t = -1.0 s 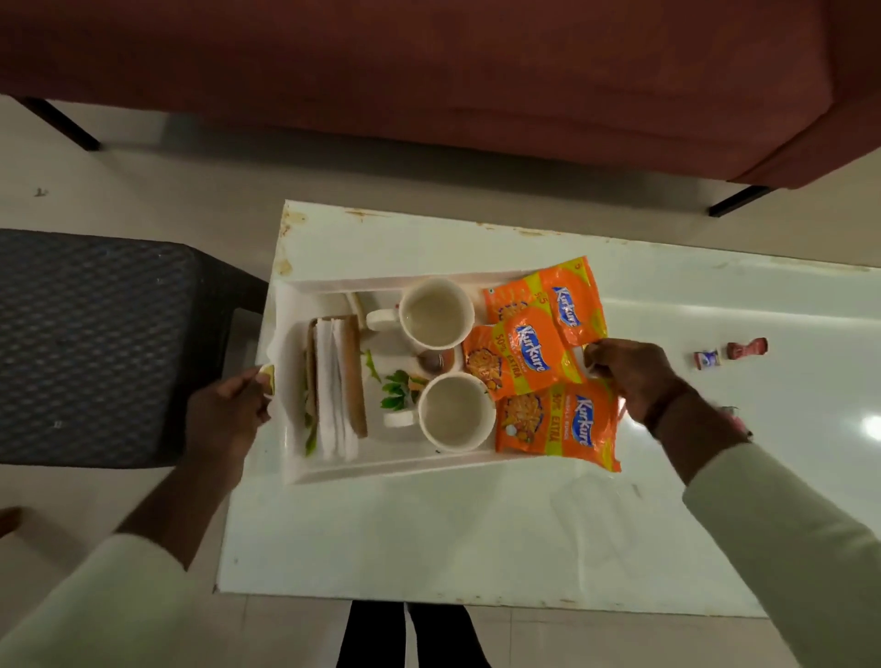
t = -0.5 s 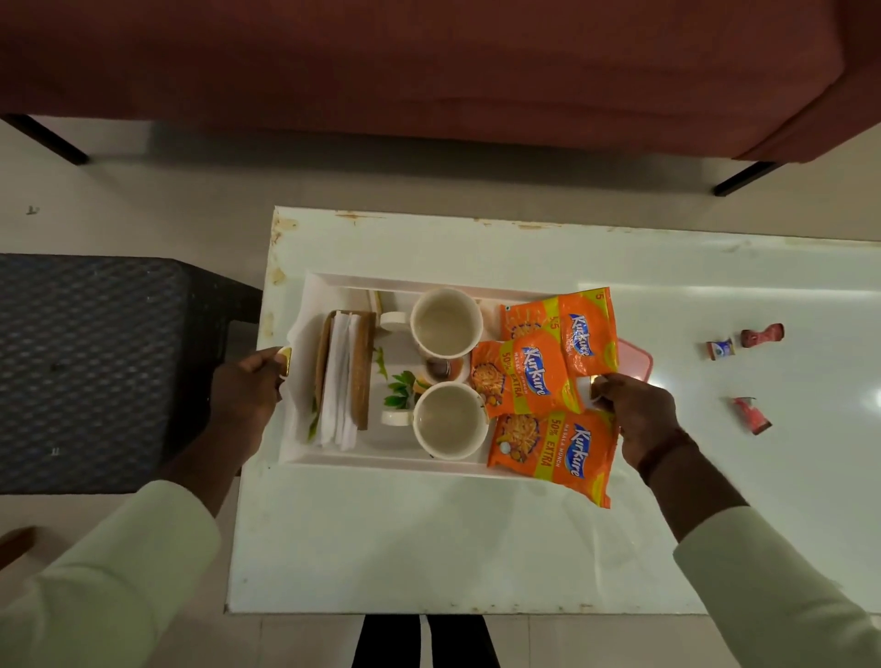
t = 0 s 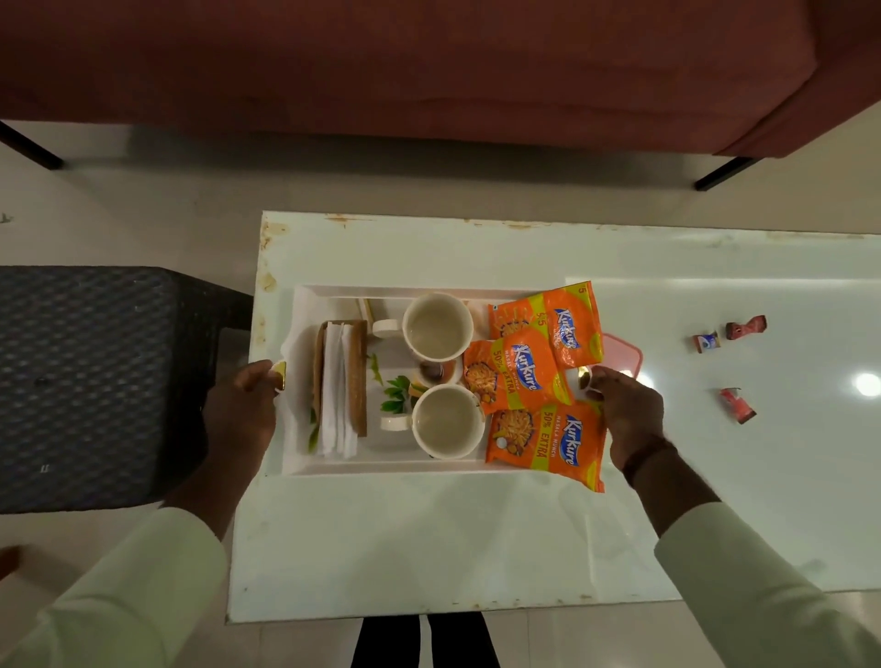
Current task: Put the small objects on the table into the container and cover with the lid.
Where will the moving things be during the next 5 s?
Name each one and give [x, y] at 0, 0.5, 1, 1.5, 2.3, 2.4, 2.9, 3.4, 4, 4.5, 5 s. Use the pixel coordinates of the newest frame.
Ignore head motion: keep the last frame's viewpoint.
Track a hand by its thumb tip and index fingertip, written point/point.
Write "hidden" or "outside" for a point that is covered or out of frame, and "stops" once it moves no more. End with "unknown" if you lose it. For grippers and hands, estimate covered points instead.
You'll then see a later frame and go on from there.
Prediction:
clear plastic container: [619, 530] [619, 530] [619, 530] [619, 530] [619, 530] [619, 530] [619, 530] [667, 452] [659, 455] [655, 453] [670, 453]
pink plastic lid: [618, 359] [618, 359] [618, 359] [618, 359] [618, 359] [618, 359] [618, 359] [618, 359] [618, 359] [601, 373] [708, 422]
left hand: [270, 371]/[277, 365] [492, 566]/[469, 479] outside/[611, 574] outside/[829, 582] [696, 582]/[613, 492] [695, 573]/[608, 478] [730, 531]/[669, 446] [727, 498]/[684, 412] [713, 495]/[666, 415] [715, 499]/[659, 414] [723, 501]/[662, 415]
right hand: [597, 371]/[586, 371] [608, 524]/[668, 464] outside/[878, 592] outside [783, 479]/[836, 410] [748, 460]/[799, 396] [681, 361]/[719, 305] [721, 394]/[740, 428] [796, 411]/[735, 431] [602, 399]/[618, 332] [743, 428]/[696, 411]

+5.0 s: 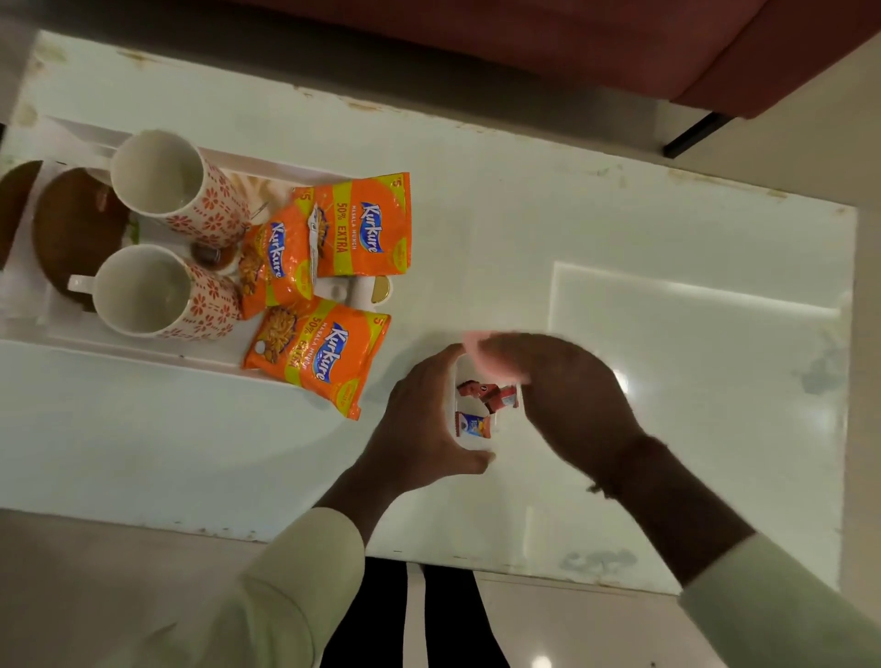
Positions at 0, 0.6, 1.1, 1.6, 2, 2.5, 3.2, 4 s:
clear plastic container: [485, 402] [465, 403] [466, 406] [482, 406] [487, 407] [488, 409] [485, 412] [452, 369]
pink plastic lid: [493, 355] [497, 397] [487, 404] [487, 402] [487, 403] [488, 405] [484, 408] [452, 365]
left hand: [501, 456]/[468, 351] [493, 459]/[463, 351] [495, 446]/[463, 354] [458, 413]/[452, 394] [457, 351]/[454, 346] [458, 355]/[452, 351] [456, 432]/[449, 427] [413, 395]/[405, 381]
right hand: [528, 367]/[488, 343] [537, 424]/[492, 381] [497, 452]/[476, 394] [497, 439]/[486, 388] [522, 368]/[512, 362] [518, 368]/[512, 366] [513, 435]/[517, 430] [474, 397]/[477, 395]

